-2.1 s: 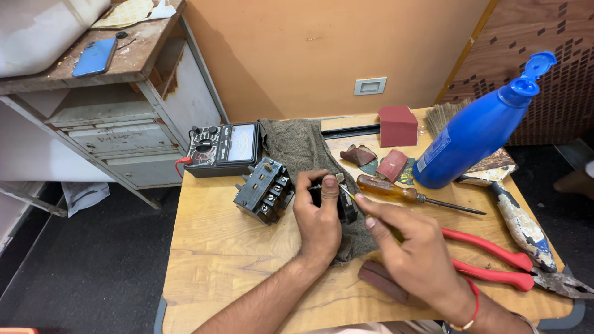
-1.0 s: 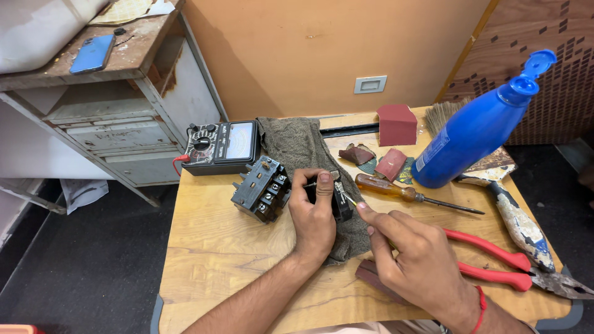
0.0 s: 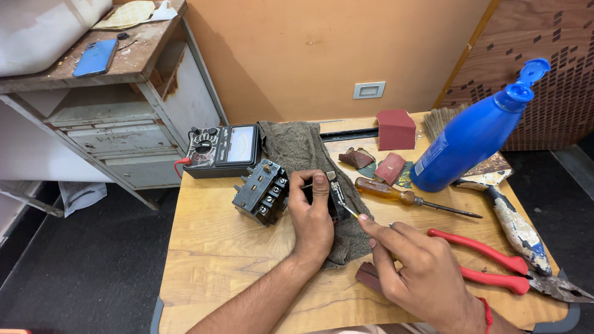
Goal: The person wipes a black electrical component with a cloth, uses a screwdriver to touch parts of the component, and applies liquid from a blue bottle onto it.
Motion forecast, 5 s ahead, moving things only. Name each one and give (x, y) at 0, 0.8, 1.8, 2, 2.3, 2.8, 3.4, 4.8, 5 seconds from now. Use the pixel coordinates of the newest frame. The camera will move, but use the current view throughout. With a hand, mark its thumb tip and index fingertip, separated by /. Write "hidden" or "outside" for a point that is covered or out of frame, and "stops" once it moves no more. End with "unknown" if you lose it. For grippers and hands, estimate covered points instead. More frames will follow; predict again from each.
right hand: (378, 246)/(364, 219) (369, 235)/(358, 210) (379, 240)/(364, 213) (379, 239)/(364, 213) (377, 237)/(364, 213) (378, 241)/(365, 216) (374, 237)/(361, 212) (366, 233)/(356, 209) (366, 229)/(356, 205)

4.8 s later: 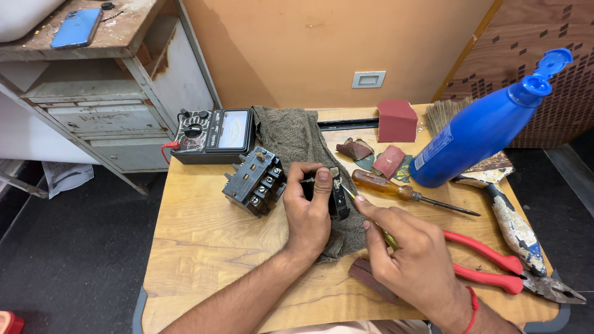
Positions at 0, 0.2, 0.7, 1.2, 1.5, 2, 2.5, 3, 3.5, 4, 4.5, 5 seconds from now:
thin yellow tester screwdriver: (381, 229) (383, 228) (374, 233) (372, 231) (372, 231) (369, 237) (369, 232) (367, 227) (365, 226) (364, 230) (366, 232) (368, 229)
right hand: (369, 227)/(361, 201) (369, 222)/(360, 197) (364, 233)/(354, 207) (361, 225)/(353, 201) (360, 224)/(352, 200) (356, 229)/(348, 204) (359, 229)/(349, 203) (355, 222)/(348, 198) (357, 226)/(349, 202) stops

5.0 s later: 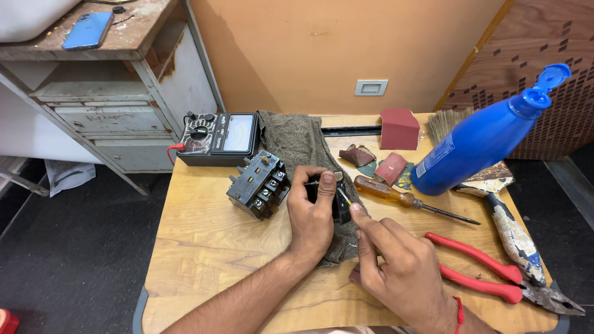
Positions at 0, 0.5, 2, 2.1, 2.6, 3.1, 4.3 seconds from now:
thin yellow tester screwdriver: (370, 234) (370, 231) (381, 241) (382, 241) (382, 238) (382, 237) (376, 234)

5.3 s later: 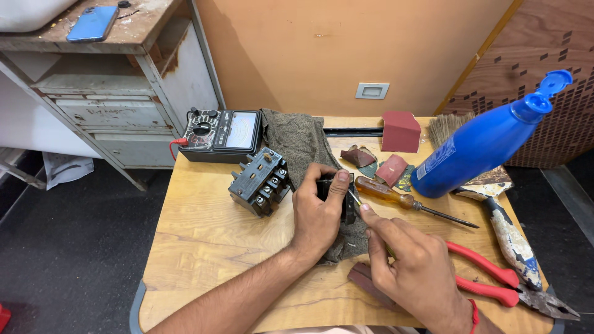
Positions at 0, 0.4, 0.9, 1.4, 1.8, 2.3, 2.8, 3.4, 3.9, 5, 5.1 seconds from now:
black electrical component: (345, 201) (346, 200) (328, 194) (264, 205) (245, 221) (260, 220) (271, 218) (279, 207) (285, 222) (289, 217) (294, 221)
thin yellow tester screwdriver: (381, 238) (383, 234) (426, 236) (403, 223) stops
grey-brown cloth: (308, 156) (308, 156) (308, 156) (308, 156) (325, 161) (340, 151) (285, 174) (303, 158) (294, 180) (302, 151) (301, 149)
left hand: (346, 173)/(339, 179) (346, 173)/(338, 179) (319, 168)/(321, 164) (252, 177)/(260, 168) (237, 193)/(247, 181) (250, 187)/(264, 183) (249, 174)/(281, 184) (286, 182)/(297, 190) (260, 171)/(281, 171) (279, 195)/(289, 183) (288, 206)/(295, 184)
right hand: (371, 234)/(362, 210) (369, 228)/(363, 201) (426, 248)/(433, 221) (358, 253)/(363, 236) (369, 168)/(372, 173) (390, 160)/(388, 161) (274, 192)/(275, 173) (322, 129)/(326, 151) (284, 200)/(278, 167) (296, 134)/(305, 112) (298, 143)/(307, 110)

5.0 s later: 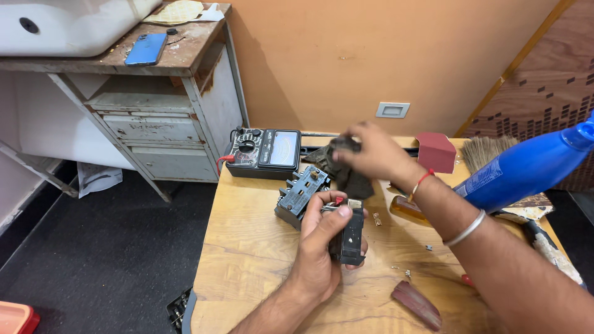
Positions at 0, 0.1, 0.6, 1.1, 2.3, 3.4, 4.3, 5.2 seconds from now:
black electrical component: (347, 232) (352, 236) (365, 237) (372, 233) (367, 234) stops
thin yellow tester screwdriver: (481, 241) (481, 241) (481, 241) (476, 231) (430, 236) (378, 214) (382, 220) (415, 201)
left hand: (341, 210)/(344, 199) (351, 221)/(349, 200) (375, 255)/(352, 206) (377, 237)/(359, 203) (377, 241)/(366, 205) (371, 244)/(360, 208) stops
right hand: (340, 152)/(348, 132) (345, 161)/(353, 131) (481, 254)/(484, 240) (458, 243)/(463, 234) (410, 244)/(397, 227) (379, 222)/(386, 210) (374, 221)/(380, 213) (395, 207)/(399, 203)

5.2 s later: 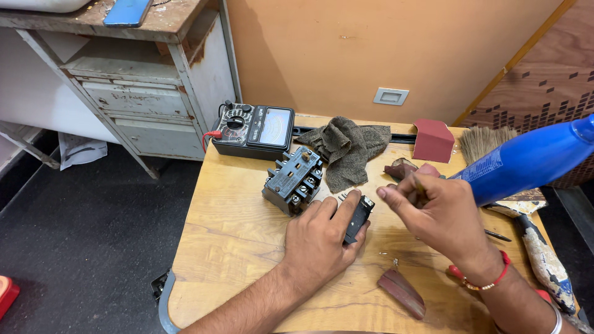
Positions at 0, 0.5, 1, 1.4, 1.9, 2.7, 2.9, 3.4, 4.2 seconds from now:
thin yellow tester screwdriver: (419, 186) (404, 212) (424, 181) (417, 222) (418, 227) (402, 223) (404, 225) (409, 229) (418, 236)
right hand: (391, 195)/(395, 191) (369, 212)/(372, 203) (413, 187)/(431, 179) (407, 230)/(398, 208) (403, 232)/(387, 210) (398, 228)/(377, 208) (398, 229)/(372, 203) (397, 227)/(364, 197) (402, 230)/(383, 210)

